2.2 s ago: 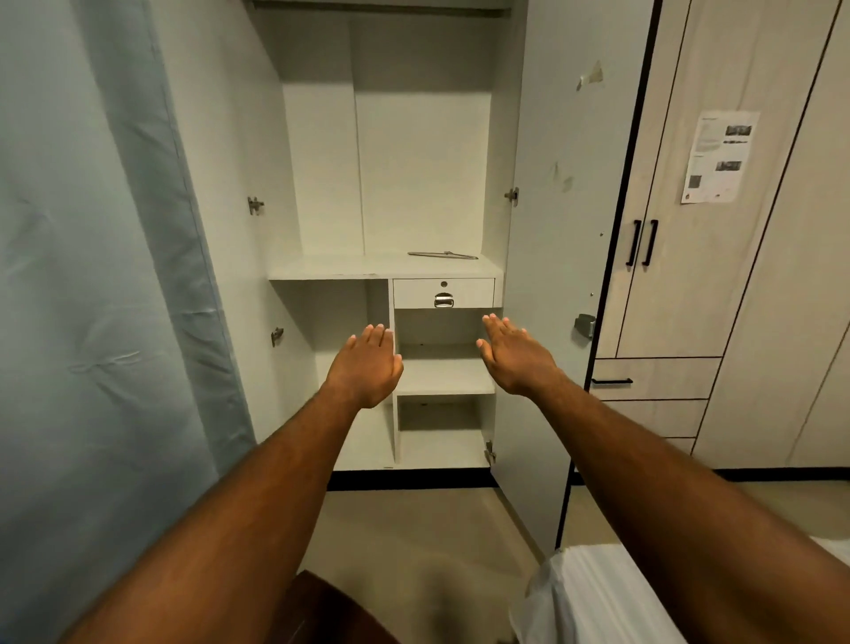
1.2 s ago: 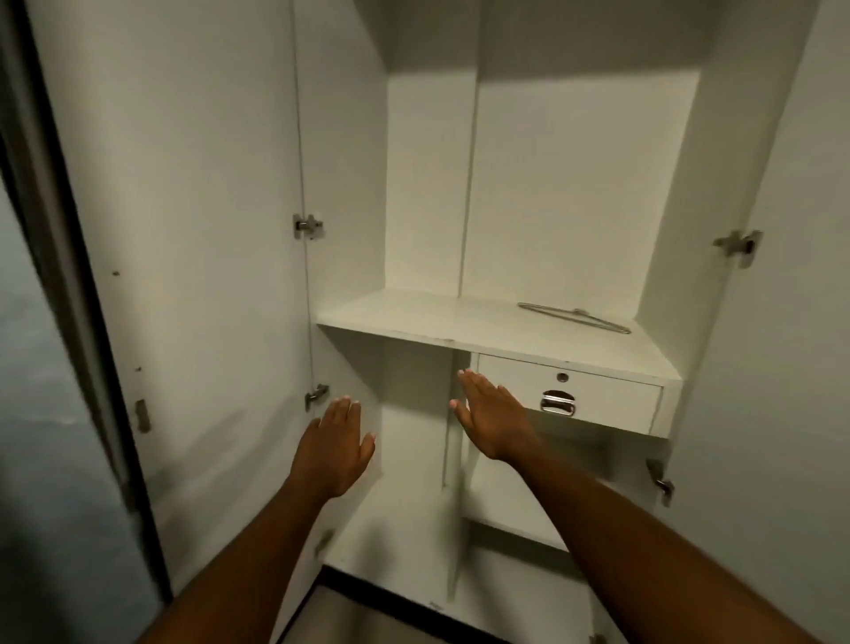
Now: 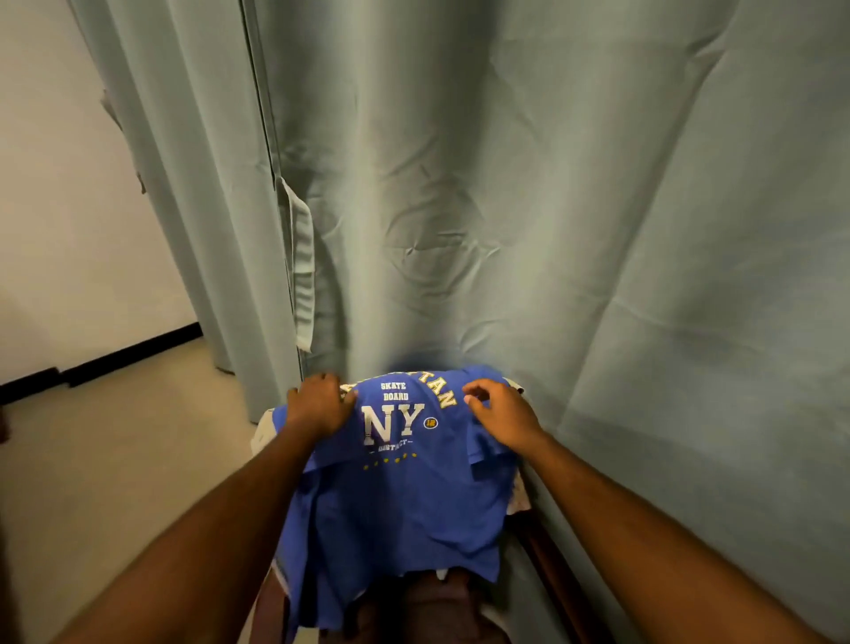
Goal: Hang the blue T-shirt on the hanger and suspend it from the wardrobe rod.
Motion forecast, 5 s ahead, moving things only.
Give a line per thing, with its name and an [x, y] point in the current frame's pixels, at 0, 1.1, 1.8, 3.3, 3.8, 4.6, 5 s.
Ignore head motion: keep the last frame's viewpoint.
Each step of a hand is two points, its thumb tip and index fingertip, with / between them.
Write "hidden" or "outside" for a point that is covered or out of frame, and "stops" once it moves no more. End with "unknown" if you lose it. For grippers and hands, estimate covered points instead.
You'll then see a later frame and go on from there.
blue polo T-shirt: [398, 485] [397, 444] [400, 461] hidden hidden hidden hidden
left hand: [356, 389]/[333, 388] [328, 397]/[332, 378] [332, 343]/[332, 356] unknown
right hand: [468, 394]/[465, 392] [488, 357]/[487, 360] [464, 383]/[466, 385] unknown

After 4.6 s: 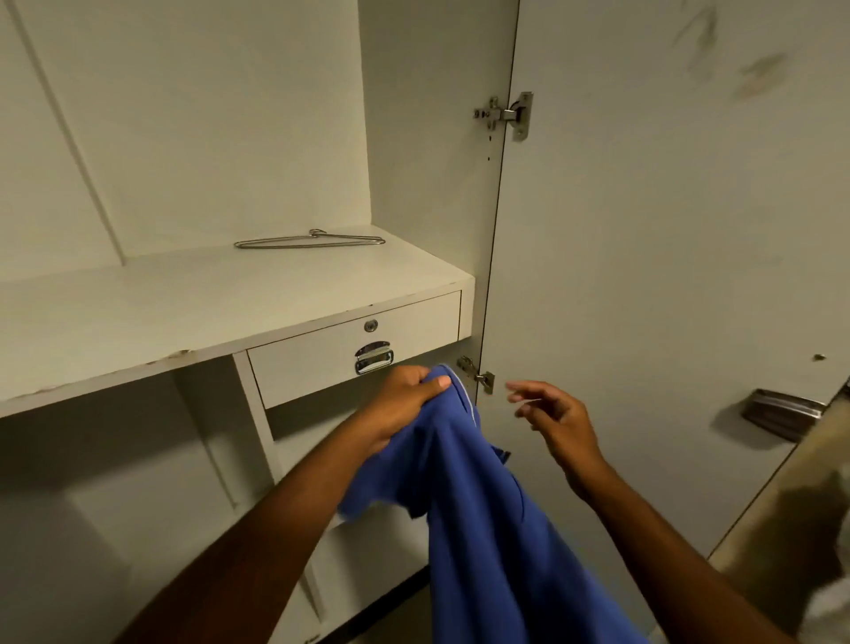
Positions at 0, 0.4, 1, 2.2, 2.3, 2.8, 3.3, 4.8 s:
blue polo T-shirt: [478, 524] [376, 518] [425, 429] [280, 306] [288, 285] [320, 315] [310, 294] [310, 293]
metal wire hanger: [312, 240] [312, 240] [312, 240] [312, 240] [312, 240] [312, 240] [317, 241] [338, 200]
left hand: [445, 379]/[440, 396] [437, 383]/[416, 393] [328, 347]/[321, 328] [131, 198]/[120, 200] [161, 184]/[145, 185] [249, 251]/[240, 249] [269, 234]/[263, 243] [276, 227]/[279, 225]
right hand: [507, 421]/[505, 381] [454, 492]/[453, 459] [533, 316]/[533, 313] [404, 185]/[431, 186] [394, 174]/[415, 175] [370, 232]/[368, 231] [364, 233]/[366, 237] [397, 163]/[394, 163]

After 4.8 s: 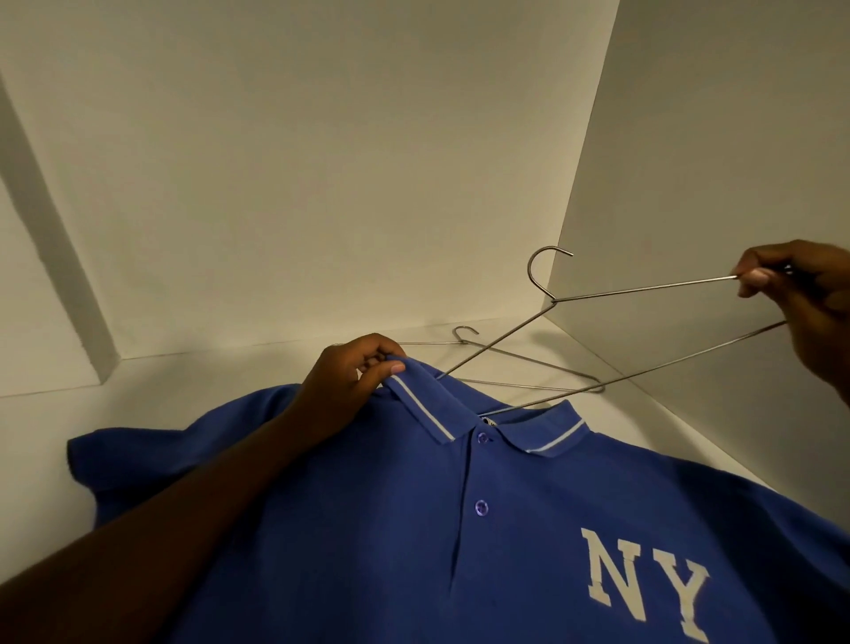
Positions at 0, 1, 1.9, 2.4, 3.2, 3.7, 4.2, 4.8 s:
blue polo T-shirt: [452, 538] [473, 514] [484, 517] [492, 525] [468, 517] [484, 514] [464, 553] hidden
metal wire hanger: [571, 339] [545, 371] [528, 369] [475, 353] [474, 400] [532, 378] [525, 376] hidden
left hand: [399, 360]/[406, 358] [522, 364]/[539, 337] [483, 347]/[500, 353] [523, 409]/[519, 412] [461, 362]/[413, 376] [434, 379]/[420, 386] [303, 384]/[297, 394] unknown
right hand: [763, 261]/[744, 260] [567, 343]/[563, 336] [610, 404]/[610, 400] [555, 393]/[555, 386] [493, 373]/[501, 375] [542, 342]/[560, 352] [613, 389]/[619, 394] unknown

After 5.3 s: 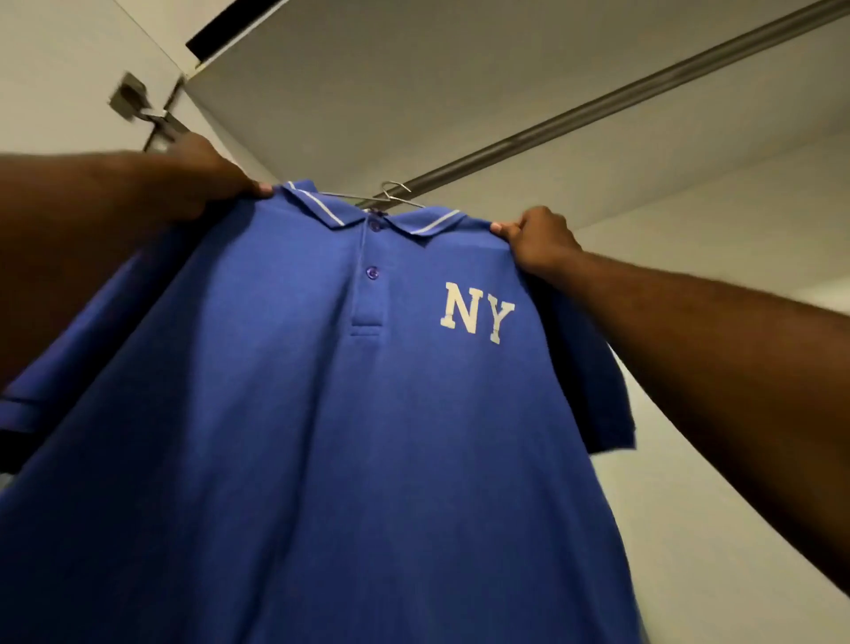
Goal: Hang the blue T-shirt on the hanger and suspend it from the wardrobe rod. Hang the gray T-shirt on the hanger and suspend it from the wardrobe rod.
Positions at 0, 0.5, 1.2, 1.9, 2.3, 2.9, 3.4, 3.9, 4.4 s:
blue polo T-shirt: [352, 425] [367, 363] [397, 390] hidden hidden hidden hidden hidden hidden
metal wire hanger: [385, 202] [391, 186] [407, 200] hidden hidden hidden hidden hidden hidden
right hand: [493, 220]/[513, 242] [485, 209]/[511, 219] [456, 301]/[480, 270] outside unknown

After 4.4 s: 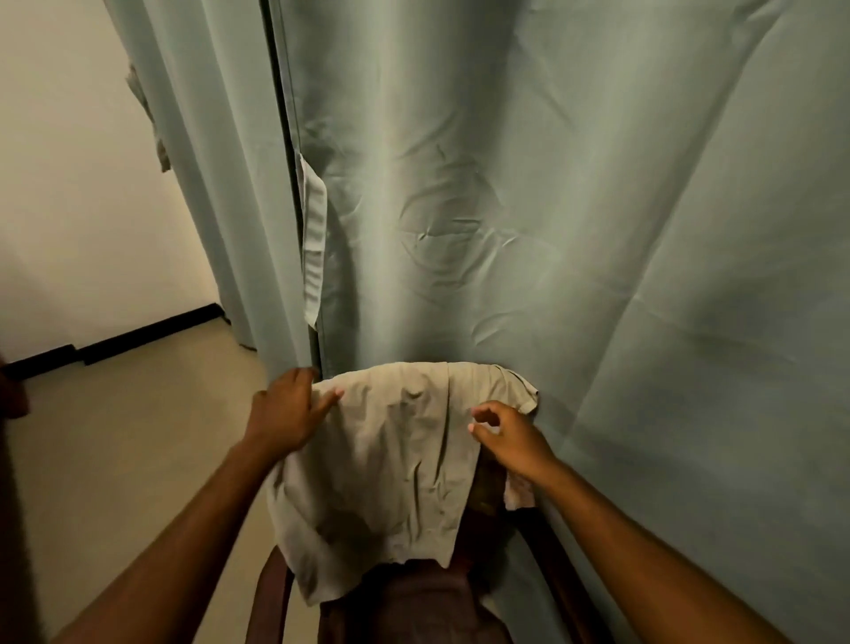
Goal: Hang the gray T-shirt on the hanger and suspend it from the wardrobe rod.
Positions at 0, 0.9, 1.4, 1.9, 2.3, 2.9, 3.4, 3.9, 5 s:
gray buttoned T-shirt: [385, 471] [397, 450] [379, 465] [383, 507] outside outside hidden hidden hidden
left hand: [341, 385]/[317, 376] [312, 380]/[319, 369] [291, 461]/[299, 443] [384, 528]/[384, 451] outside/[665, 638] unknown
right hand: [466, 429]/[468, 420] [419, 501]/[413, 493] [417, 403]/[413, 377] [467, 517]/[477, 511] outside unknown

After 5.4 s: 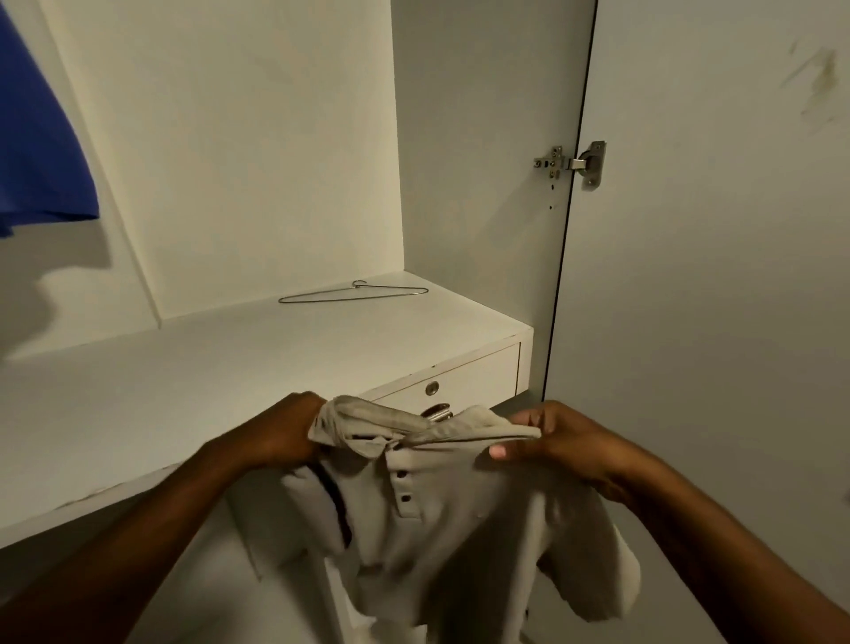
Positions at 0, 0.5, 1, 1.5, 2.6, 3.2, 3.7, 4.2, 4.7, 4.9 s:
gray buttoned T-shirt: [458, 511] [367, 436] [345, 338] [350, 346] [355, 336] [353, 334] [351, 329] [345, 332] stops
metal wire hanger: [356, 292] [356, 292] [356, 292] [356, 292] [395, 256] [397, 259] [362, 274] [339, 274] [332, 282] [331, 284]
left hand: [332, 451]/[333, 441] [228, 343]/[243, 335] [252, 223]/[245, 230] [285, 301]/[271, 311] [328, 297]/[317, 298] [328, 293]/[316, 289] [332, 279]/[332, 256] [316, 246]/[317, 264] [303, 263]/[299, 272] [303, 268]/[299, 273]
right hand: [493, 453]/[484, 451] [506, 326]/[496, 320] [430, 226]/[427, 225] [402, 274]/[416, 295] [448, 223]/[439, 219] [454, 220]/[444, 222] [410, 249]/[397, 245] [371, 279]/[368, 279] [374, 267]/[387, 285] [386, 267]/[388, 280]

